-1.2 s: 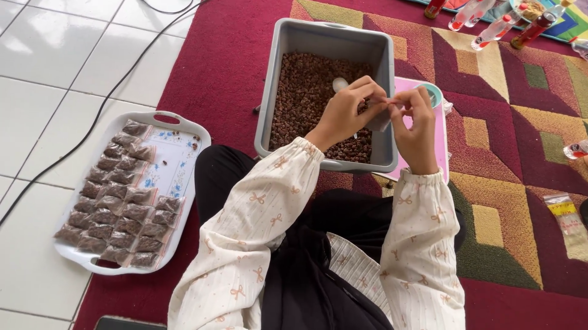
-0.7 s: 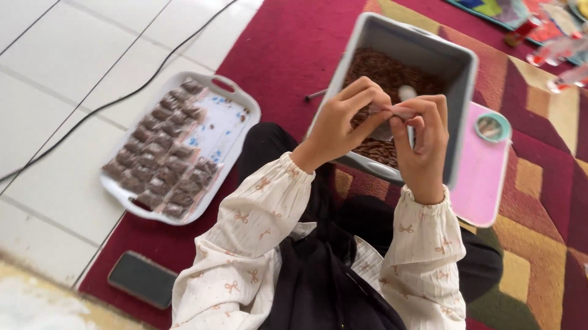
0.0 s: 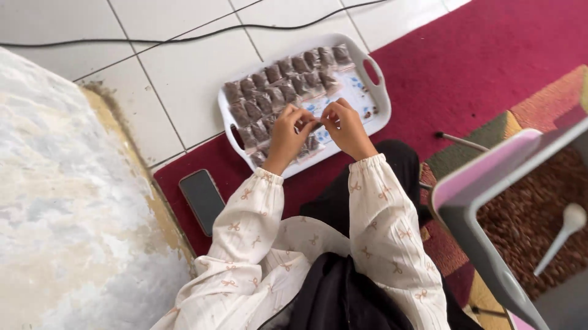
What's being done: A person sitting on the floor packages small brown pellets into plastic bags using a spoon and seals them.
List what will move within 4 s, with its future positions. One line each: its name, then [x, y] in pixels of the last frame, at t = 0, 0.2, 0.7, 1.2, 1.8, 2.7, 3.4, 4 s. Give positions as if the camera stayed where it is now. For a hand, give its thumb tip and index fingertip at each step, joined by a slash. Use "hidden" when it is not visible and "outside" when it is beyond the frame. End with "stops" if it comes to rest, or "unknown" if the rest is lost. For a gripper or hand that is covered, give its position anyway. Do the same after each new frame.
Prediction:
small clear plastic bag of brown pellets: [313, 126] [312, 118] [312, 87] [297, 86] [296, 86] [295, 94] stops
left hand: [317, 123]/[313, 120] [318, 111]/[315, 112] [316, 97]/[316, 92] [303, 97]/[304, 95] [302, 109]/[299, 91] [292, 109]/[284, 91] [299, 108]/[292, 91] [298, 104]/[287, 88]
right hand: [325, 120]/[326, 118] [341, 106]/[338, 104] [322, 91]/[319, 84] [309, 94]/[308, 90] [308, 98]/[304, 94] [304, 105]/[296, 90] [314, 96]/[312, 75] [308, 99]/[302, 81]

